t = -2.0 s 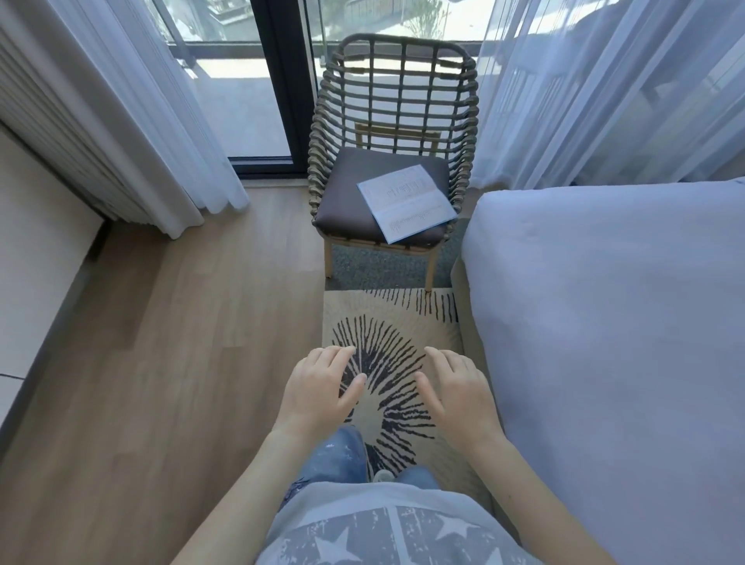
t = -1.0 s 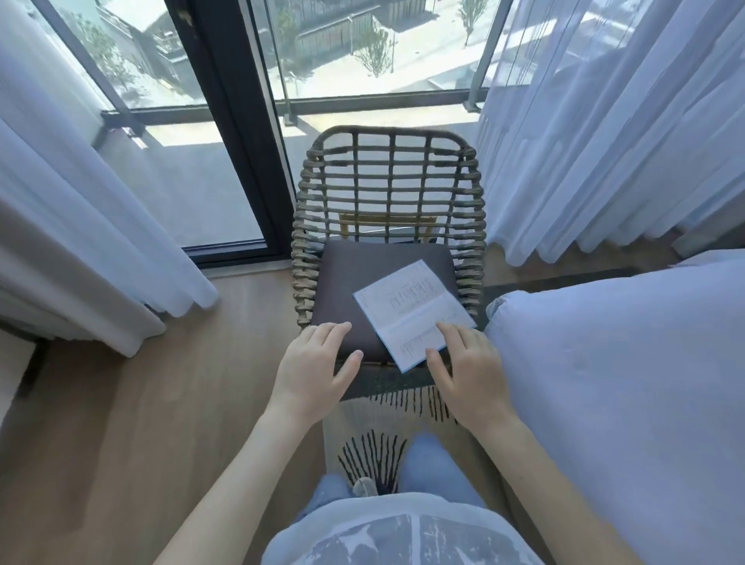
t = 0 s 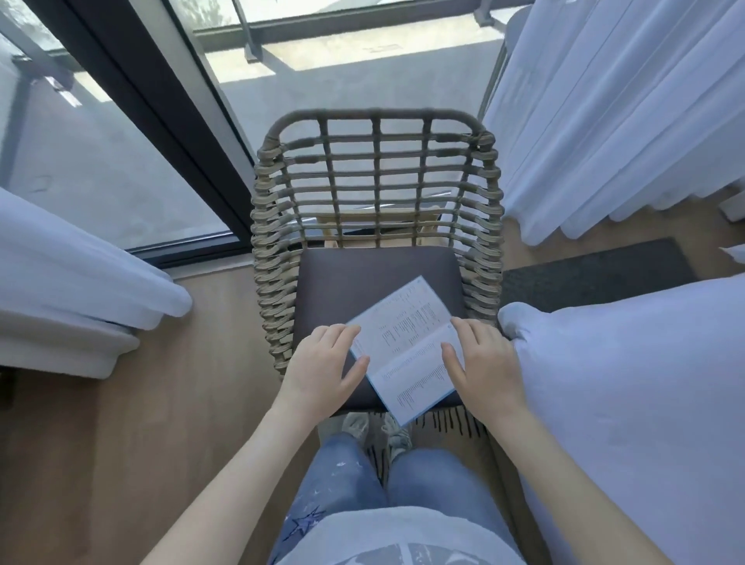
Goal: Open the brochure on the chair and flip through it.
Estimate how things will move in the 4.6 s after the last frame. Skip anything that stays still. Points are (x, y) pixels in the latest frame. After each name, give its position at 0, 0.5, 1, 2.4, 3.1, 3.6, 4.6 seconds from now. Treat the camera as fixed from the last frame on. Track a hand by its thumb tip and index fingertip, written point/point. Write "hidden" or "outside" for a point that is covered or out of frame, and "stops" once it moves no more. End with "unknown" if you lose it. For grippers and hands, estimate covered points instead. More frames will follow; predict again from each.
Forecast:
white brochure with blue border: (409, 347) (409, 347) (413, 349) (380, 318) stops
left hand: (363, 355)/(356, 330) (377, 326)/(376, 298) (382, 327)/(375, 299) (342, 325)/(330, 306) (340, 328)/(332, 312) (341, 329)/(334, 312) (336, 318)/(316, 303)
right hand: (450, 343)/(458, 326) (431, 351)/(450, 345) (424, 370)/(456, 370) (411, 324)/(420, 298) (410, 318)/(416, 295) (407, 321)/(409, 303) (432, 336)/(451, 319)

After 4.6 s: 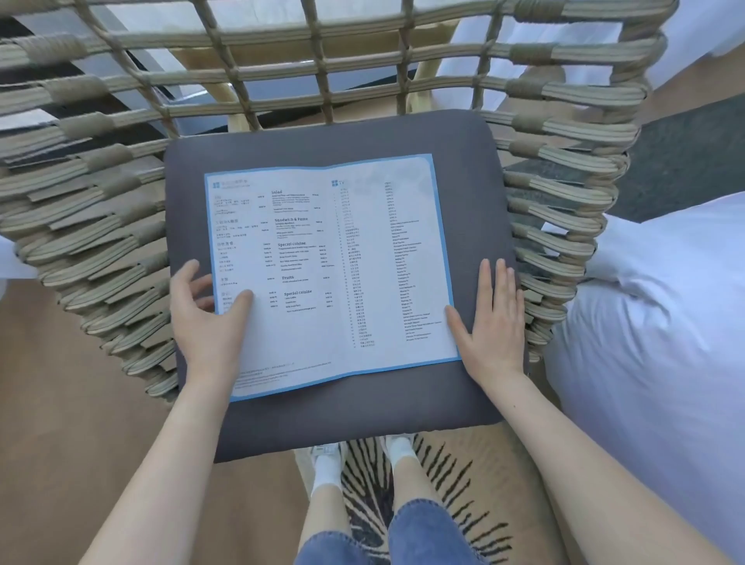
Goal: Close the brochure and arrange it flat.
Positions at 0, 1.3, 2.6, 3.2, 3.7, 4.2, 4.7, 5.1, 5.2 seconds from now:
white brochure with blue border: (334, 274) (392, 248) (387, 261) stops
left hand: (246, 292)/(196, 262) (442, 261)/(432, 239) (397, 309)/(388, 269) (366, 205)/(360, 172) (347, 212)/(335, 177) (346, 210)/(333, 171) (378, 298)/(369, 263) (372, 305)/(360, 267) (365, 308)/(354, 269)
right hand: (453, 304)/(488, 264) (454, 303)/(487, 264) (446, 307)/(484, 270) (377, 203)/(378, 165) (406, 203)/(415, 165) (407, 201)/(421, 158) (390, 295)/(394, 257) (401, 298)/(411, 261) (409, 301)/(420, 263)

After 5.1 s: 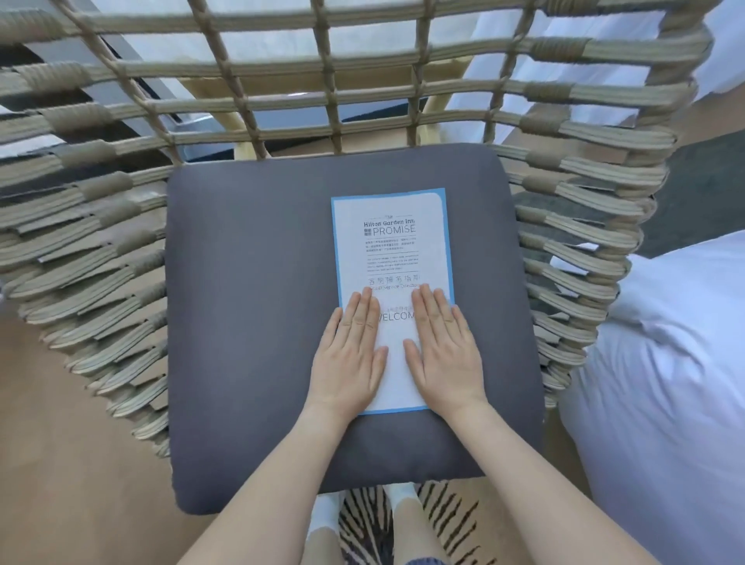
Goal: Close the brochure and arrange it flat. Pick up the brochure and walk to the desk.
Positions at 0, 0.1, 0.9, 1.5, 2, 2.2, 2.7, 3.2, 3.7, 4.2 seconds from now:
white brochure with blue border: (395, 297) (394, 300) (398, 304) (395, 371) hidden hidden hidden hidden hidden hidden
left hand: (379, 343)/(367, 301) (372, 346)/(361, 304) (354, 321)/(333, 271) (356, 383)/(351, 321) unknown
right hand: (410, 336)/(421, 296) (418, 340)/(430, 298) (448, 307)/(467, 259) (445, 374)/(450, 318) unknown

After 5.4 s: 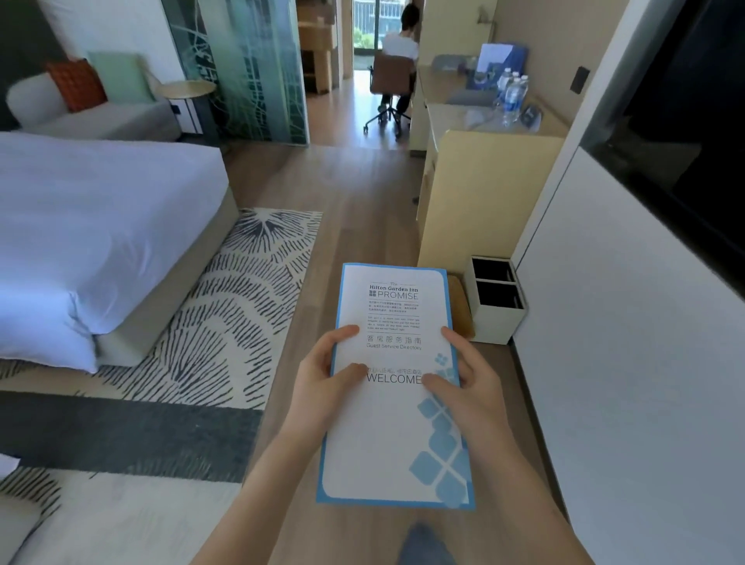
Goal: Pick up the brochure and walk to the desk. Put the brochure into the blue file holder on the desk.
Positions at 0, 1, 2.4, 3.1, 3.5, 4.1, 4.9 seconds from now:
white brochure with blue border: (395, 379) (361, 151) (392, 74) (430, 71) (452, 64) (473, 57) (493, 61)
left hand: (361, 369)/(359, 334) (348, 146)/(344, 138) (386, 71)/(388, 65) (426, 69)/(431, 63) (449, 64)/(455, 58) (467, 55)/(477, 49) (482, 63)/(489, 55)
right hand: (425, 381)/(439, 332) (372, 152)/(375, 136) (398, 77)/(404, 69) (434, 74)/(442, 69) (454, 66)/(463, 61) (473, 62)/(482, 57) (494, 73)/(501, 58)

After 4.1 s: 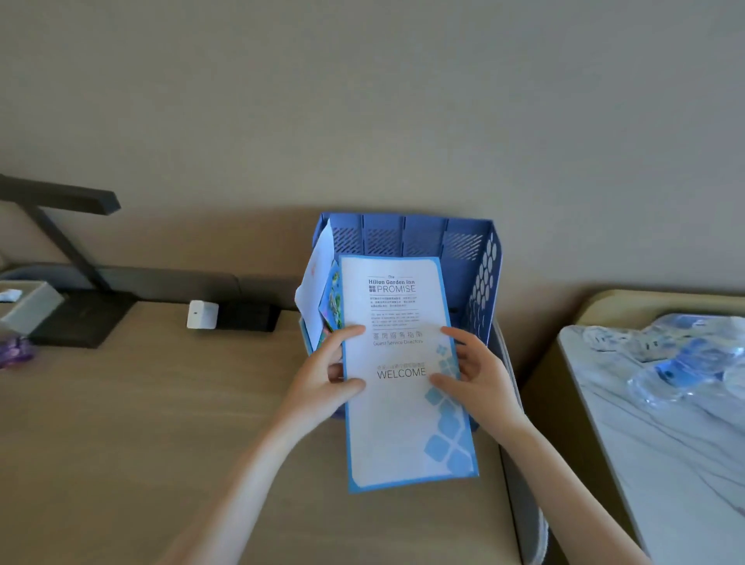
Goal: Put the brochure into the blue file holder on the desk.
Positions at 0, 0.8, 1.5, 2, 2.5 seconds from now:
white brochure with blue border: (403, 369) (362, 293) (346, 305) (336, 303) (336, 301)
left hand: (362, 387)/(367, 333) (342, 328)/(340, 293) (349, 344)/(341, 313) (349, 345)/(335, 312) (350, 343)/(337, 307)
right hand: (433, 380)/(441, 337) (396, 311)/(381, 269) (371, 319)/(358, 279) (361, 315)/(345, 278) (359, 316)/(348, 274)

